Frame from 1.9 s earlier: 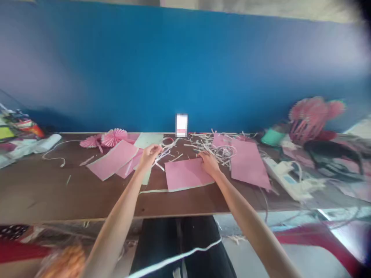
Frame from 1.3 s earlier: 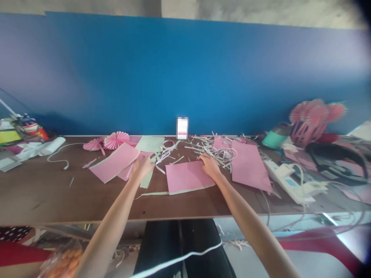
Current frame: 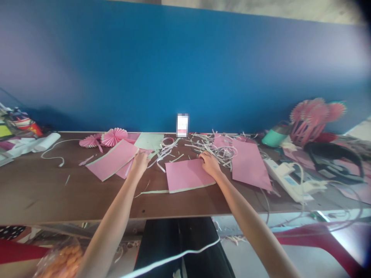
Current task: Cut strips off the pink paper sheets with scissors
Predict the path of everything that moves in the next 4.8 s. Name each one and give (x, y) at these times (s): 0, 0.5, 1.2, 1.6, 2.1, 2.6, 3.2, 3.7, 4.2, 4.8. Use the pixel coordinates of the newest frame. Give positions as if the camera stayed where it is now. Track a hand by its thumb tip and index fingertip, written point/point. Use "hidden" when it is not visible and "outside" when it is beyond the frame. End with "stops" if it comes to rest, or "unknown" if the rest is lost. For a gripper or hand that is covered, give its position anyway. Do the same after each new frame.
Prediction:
pale green paper strip: hidden hidden (144, 160) (139, 143) (157, 142) (152, 139) (175, 146) (190, 161) (175, 149) (178, 155)
narrow pale green paper piece: (148, 160) (149, 158) (135, 172) (140, 170) stops
left hand: (148, 159)/(148, 159) (151, 158)/(149, 158) (147, 158)/(149, 155) (140, 147)/(140, 143) (156, 147)/(157, 144) (155, 147)/(152, 137) (177, 154)/(173, 140) (190, 169)/(192, 153) (178, 155)/(172, 141) (178, 156)/(174, 145)
right hand: (205, 162)/(199, 159) (205, 161)/(199, 159) (205, 161)/(199, 159) (205, 161)/(199, 159) (203, 159)/(198, 158) (203, 160)/(198, 158) (196, 156)/(192, 156) (192, 156)/(191, 159) (220, 148)/(219, 145) (218, 154)/(212, 148)

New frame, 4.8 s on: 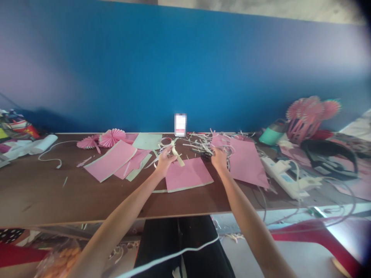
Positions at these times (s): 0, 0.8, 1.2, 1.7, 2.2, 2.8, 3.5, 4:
pale green paper strip: (177, 154) (168, 151) (165, 146) (162, 145) (177, 149) (182, 154) (181, 159) (179, 160)
left hand: (177, 156)/(172, 145) (167, 151)/(166, 144) (165, 149)/(164, 142) (161, 148)/(158, 140) (177, 155)/(179, 145) (170, 152)/(169, 149) (169, 159)/(168, 159) (167, 160)/(166, 157)
right hand: (216, 154)/(211, 147) (202, 160)/(198, 160) (209, 159)/(209, 161) (199, 172)/(201, 175) (196, 154)/(192, 152) (197, 155)/(195, 155) (196, 157)/(194, 157) (195, 157)/(194, 158)

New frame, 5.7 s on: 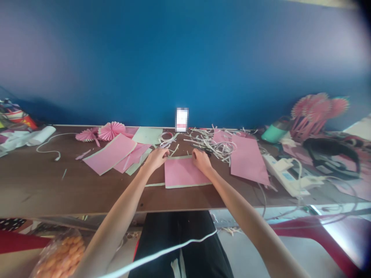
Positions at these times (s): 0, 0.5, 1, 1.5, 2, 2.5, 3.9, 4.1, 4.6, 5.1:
pale green paper strip: (180, 158) (182, 158) (188, 157) (186, 157) (189, 156) (186, 154) (184, 149) stops
left hand: (165, 157)/(169, 156) (172, 161)/(177, 163) (177, 164)/(182, 157) (184, 166)/(188, 158) (183, 163)/(188, 153) (175, 154)/(175, 153) (166, 144)/(165, 144) (160, 142)/(160, 143) (163, 144)/(164, 148) (170, 147)/(169, 146)
right hand: (196, 155)/(193, 155) (194, 159)/(189, 160) (203, 155)/(199, 156) (196, 156)/(195, 155) (197, 155)/(194, 155) (199, 152)/(197, 150) stops

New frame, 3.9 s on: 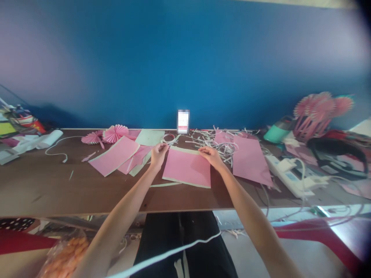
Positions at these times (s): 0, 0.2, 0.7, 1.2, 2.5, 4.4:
pink paper sheet with pale green edging: (188, 167) (189, 166) (189, 166) (189, 166) (189, 166) (175, 167)
left hand: (168, 146)/(167, 146) (162, 144)/(163, 145) (165, 146)/(166, 149) (172, 149)/(172, 147) (172, 149)/(173, 150) (166, 148)/(165, 150)
right hand: (201, 153)/(199, 152) (201, 153)/(200, 152) (202, 152)/(200, 151) (202, 152)/(201, 151) (201, 152)/(199, 152) (204, 165)/(200, 161)

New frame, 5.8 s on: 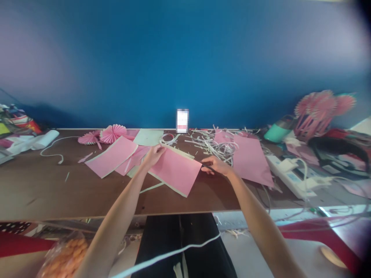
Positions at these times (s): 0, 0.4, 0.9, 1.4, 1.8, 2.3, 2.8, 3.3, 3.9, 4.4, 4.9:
pink paper sheet with pale green edging: (176, 170) (176, 171) (177, 173) (179, 174) (179, 175) (183, 178) (184, 179) (188, 182) (189, 187) (190, 187) (191, 191)
pale green paper strip: (179, 152) (179, 152) (181, 154) (183, 154) (183, 156) (187, 158) (188, 159) (191, 161) (194, 164) (195, 165) (196, 168)
left hand: (166, 149)/(164, 152) (166, 149)/(164, 152) (168, 150)/(167, 153) (171, 150)/(170, 154) (171, 150)/(170, 154) (175, 153)/(173, 157) (176, 153)/(176, 156) (179, 155)/(180, 158) (181, 157)/(181, 161) (182, 158)/(182, 162) (184, 160)/(184, 163)

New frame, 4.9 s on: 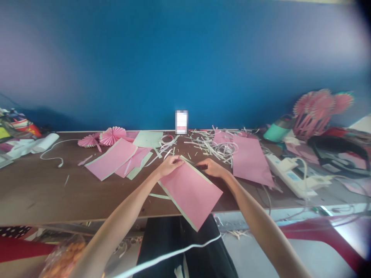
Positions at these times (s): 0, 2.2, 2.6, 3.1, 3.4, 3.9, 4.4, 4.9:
pink paper sheet with pale green edging: (191, 192) (167, 173) (183, 173) (180, 173) stops
small dark scissors: (200, 167) (206, 161) (209, 161) (210, 164) stops
left hand: (183, 161)/(183, 164) (173, 153)/(175, 154) (171, 150)/(172, 152) stops
right hand: (200, 172)/(192, 169) (204, 160)/(198, 158) (204, 165)/(199, 160) (206, 171)/(199, 165) (207, 171)/(200, 167) (210, 172)/(200, 169) (210, 170)/(200, 166) (207, 172)/(199, 166)

